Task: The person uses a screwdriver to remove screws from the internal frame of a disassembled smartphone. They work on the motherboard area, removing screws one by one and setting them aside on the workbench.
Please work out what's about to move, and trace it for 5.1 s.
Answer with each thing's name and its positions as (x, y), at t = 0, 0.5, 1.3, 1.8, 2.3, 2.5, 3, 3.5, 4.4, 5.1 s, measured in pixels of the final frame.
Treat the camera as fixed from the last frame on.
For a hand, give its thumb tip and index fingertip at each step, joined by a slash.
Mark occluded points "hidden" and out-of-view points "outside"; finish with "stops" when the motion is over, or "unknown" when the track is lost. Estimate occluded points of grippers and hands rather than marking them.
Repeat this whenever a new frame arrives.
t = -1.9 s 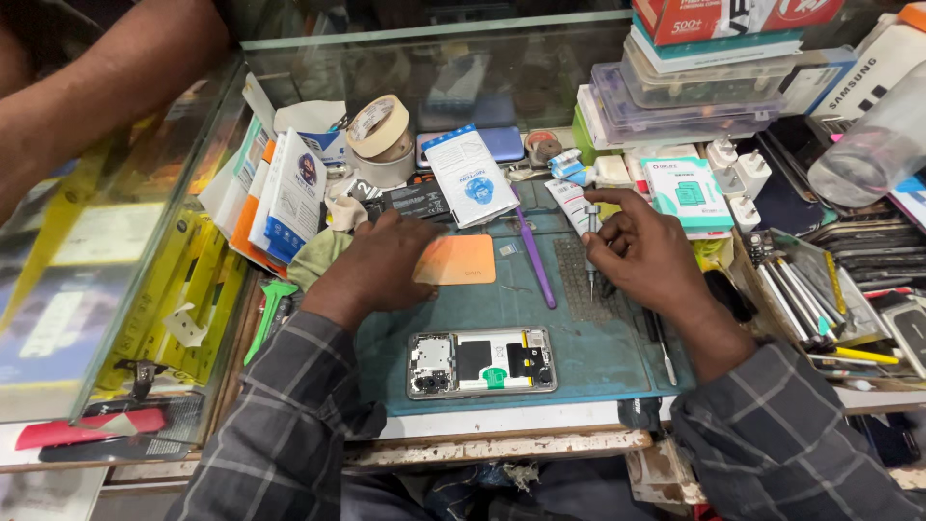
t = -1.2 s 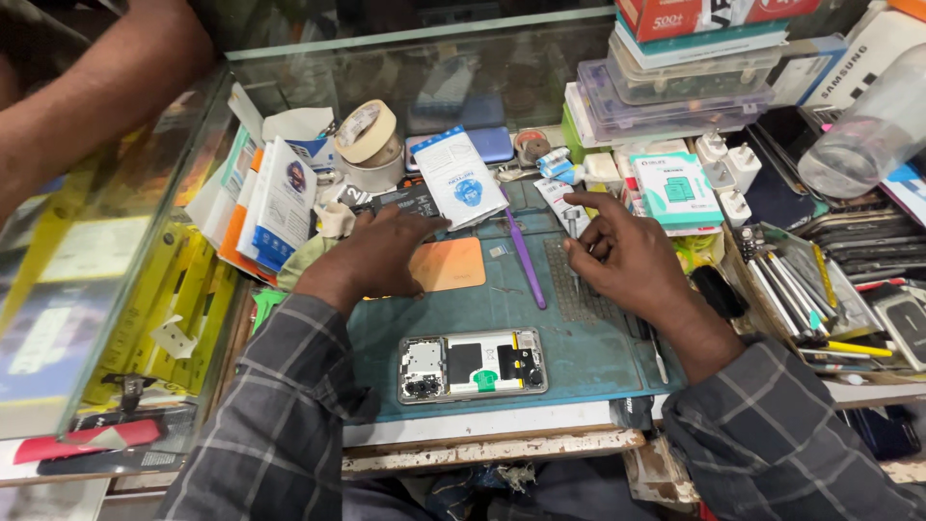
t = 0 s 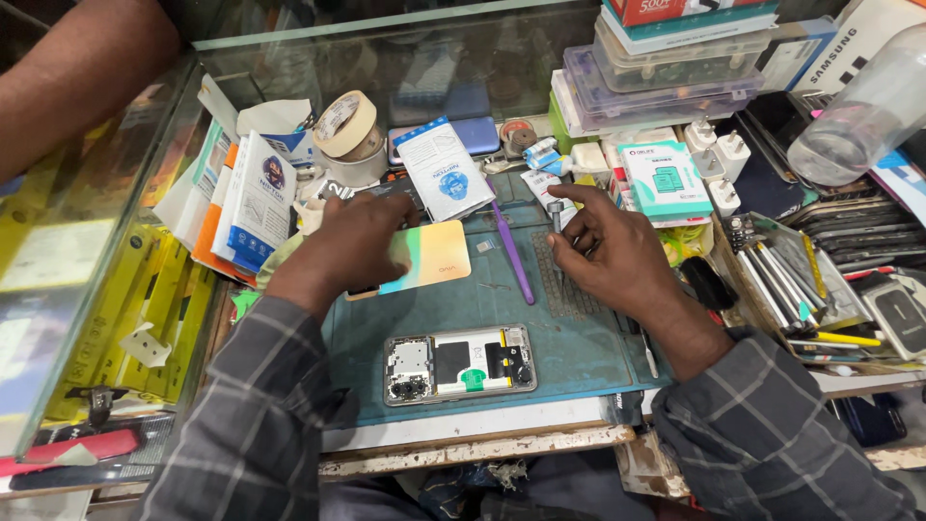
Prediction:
grey precision screwdriver: (556, 232) (557, 226) (571, 225) (506, 264) (414, 299) (415, 300) (422, 299) (456, 297) (458, 307) (455, 299)
opened smartphone with exposed internals: (460, 363) (460, 363) (460, 363) (461, 369) (458, 371) (458, 369) (467, 366) (496, 363) stops
left hand: (398, 267)/(410, 225) (402, 276)/(409, 265) (406, 307)/(399, 281) (427, 409)/(383, 332) (427, 418)/(376, 339) (427, 415)/(376, 337) (436, 408)/(388, 331) (467, 407)/(413, 331) stops
right hand: (551, 243)/(553, 191) (552, 239)/(556, 187) (579, 206)/(573, 171) (499, 295)/(500, 213) (412, 329)/(396, 258) (417, 331)/(397, 266) (425, 330)/(407, 268) (457, 326)/(439, 266) (451, 340)/(442, 285) (488, 313)/(427, 274)

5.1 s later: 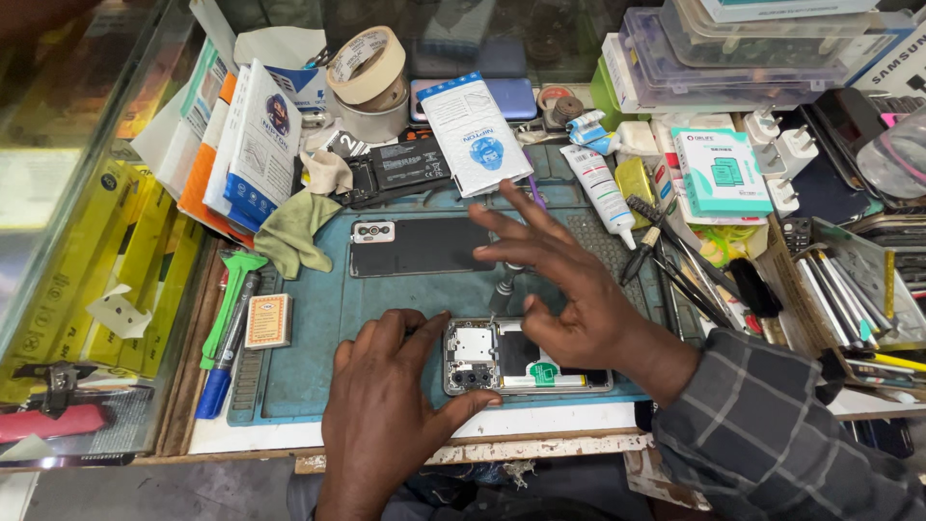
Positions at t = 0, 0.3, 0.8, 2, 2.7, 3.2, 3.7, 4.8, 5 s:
grey precision screwdriver: (505, 288) (504, 285) (503, 283) (504, 287) (518, 224) (516, 214) (530, 213) (489, 284) (499, 271)
left hand: (501, 407)/(443, 315) (500, 408)/(442, 314) (498, 407)/(443, 316) (501, 408)/(446, 316) (496, 402)/(438, 318) (497, 410)/(439, 319) (496, 409)/(438, 322) (498, 416)/(438, 322) (471, 366)/(445, 320)
right hand: (537, 306)/(479, 257) (503, 315)/(482, 249) (513, 306)/(482, 246) (540, 288)/(479, 251) (506, 239)/(509, 214) (499, 223)/(502, 213) (512, 224)/(520, 205) (479, 308)/(465, 245) (483, 294)/(480, 229)

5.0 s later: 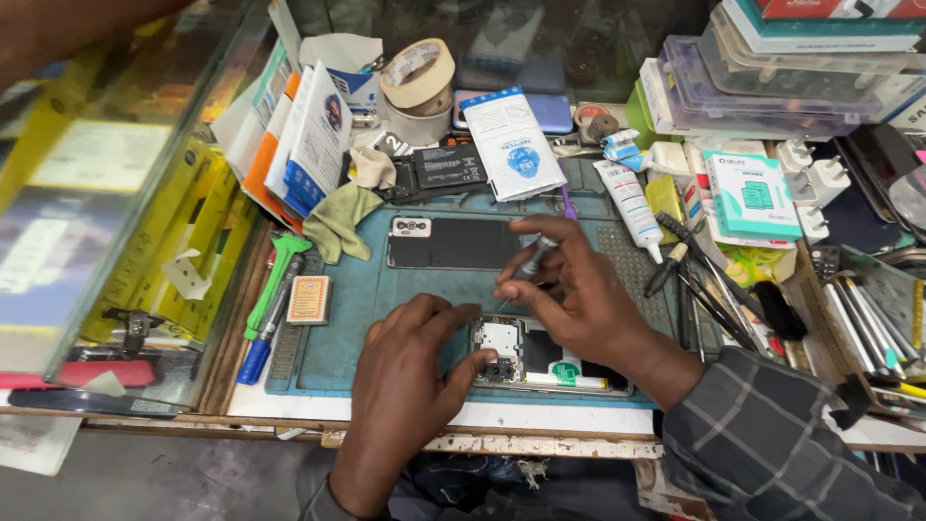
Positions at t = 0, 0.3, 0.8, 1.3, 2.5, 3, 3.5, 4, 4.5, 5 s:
grey precision screwdriver: (530, 266) (535, 257) (520, 294) (538, 265) (521, 285) (510, 288) (515, 281) stops
left hand: (497, 354)/(475, 310) (488, 324)/(484, 324) (494, 310)/(482, 302) (429, 330)/(411, 304) (490, 381)/(456, 316) stops
right hand: (512, 287)/(516, 225) (520, 276)/(523, 211) (521, 314)/(490, 250) (518, 286)/(520, 226) (496, 305)/(492, 248) (530, 300)/(480, 249) (542, 296)/(489, 240) (538, 295)/(489, 245) (515, 305)/(492, 241) (511, 302)/(490, 247)

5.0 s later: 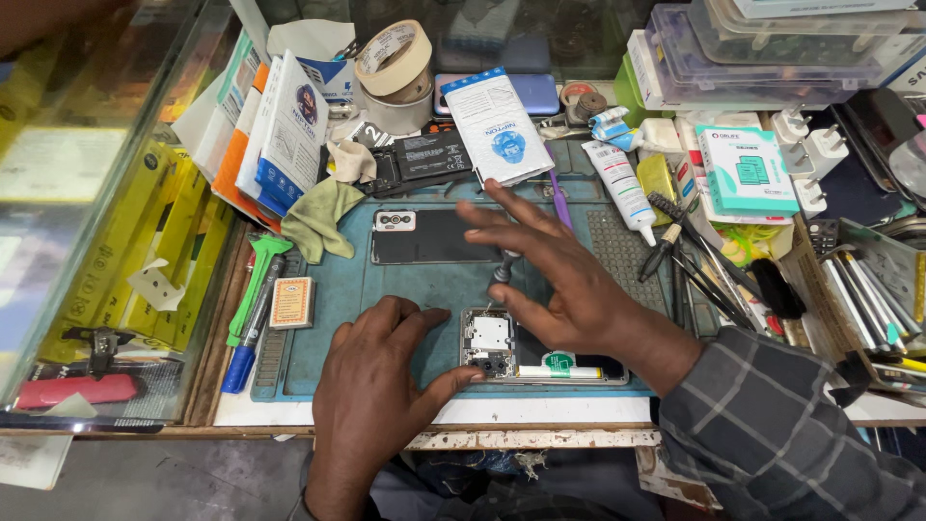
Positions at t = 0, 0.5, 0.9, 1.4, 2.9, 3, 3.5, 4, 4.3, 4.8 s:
grey precision screwdriver: (502, 272) (502, 277) (513, 263) (547, 217) (481, 285) (475, 292) (482, 283) (480, 291) (482, 284) (486, 276)
right hand: (499, 297)/(473, 242) (532, 291)/(470, 241) (506, 293)/(489, 207) (531, 236)/(531, 217) (475, 307)/(454, 247) (476, 317)/(445, 260) (512, 299)/(450, 244) (510, 307)/(445, 253) (485, 316)/(460, 243) (480, 295)/(459, 235)

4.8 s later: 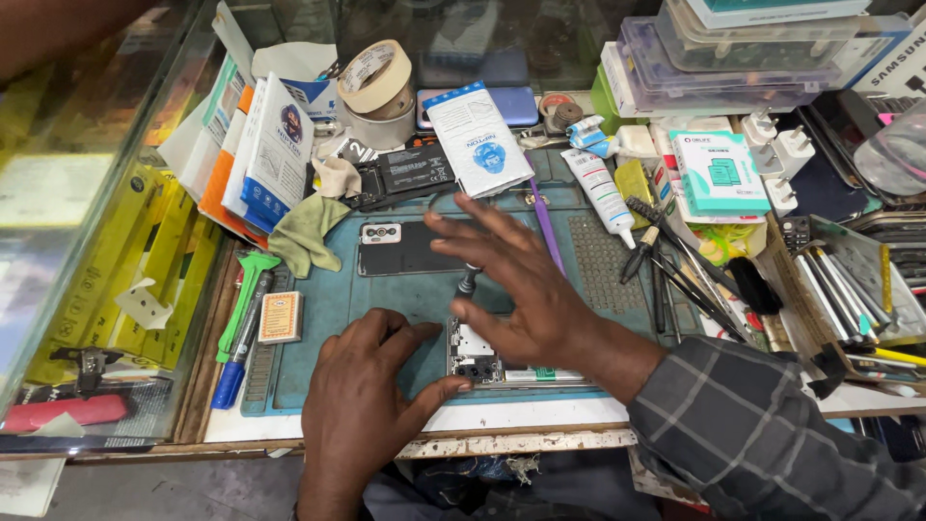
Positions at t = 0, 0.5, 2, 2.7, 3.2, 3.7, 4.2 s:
grey precision screwdriver: (466, 287) (465, 286) (517, 225) (513, 234) (469, 294) (467, 292) (456, 305)
right hand: (462, 306)/(437, 248) (461, 306)/(436, 247) (506, 244)/(507, 224) (497, 257)/(495, 227) (466, 320)/(457, 261) (462, 319)/(457, 262) (452, 336)/(428, 281)

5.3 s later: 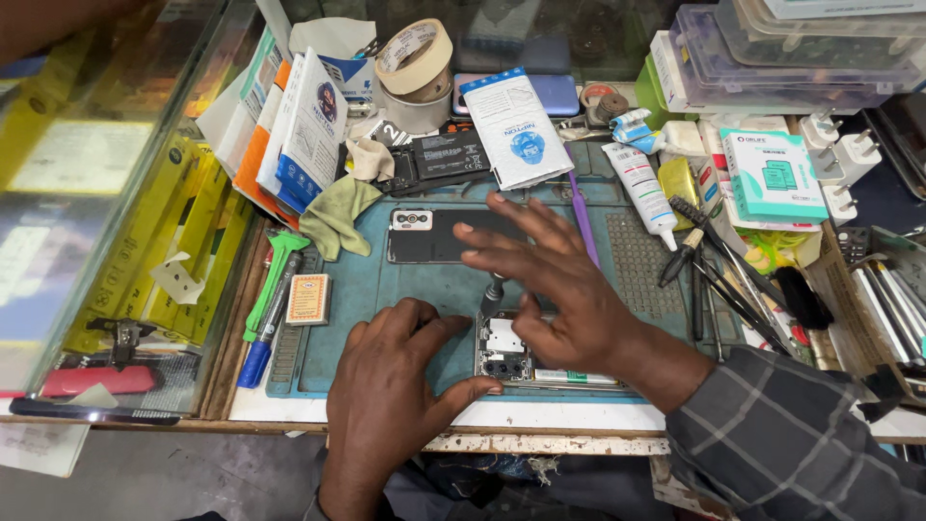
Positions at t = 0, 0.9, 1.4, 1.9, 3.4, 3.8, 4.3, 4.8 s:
grey precision screwdriver: (493, 292) (493, 291) (498, 293) (495, 292) (536, 242) (570, 214) (560, 214) (560, 218)
right hand: (525, 301)/(469, 257) (512, 296)/(464, 249) (535, 296)/(470, 261) (536, 296)/(467, 255) (523, 272)/(534, 184) (554, 225)/(563, 209) (544, 221)/(552, 213) (542, 234)/(553, 203)

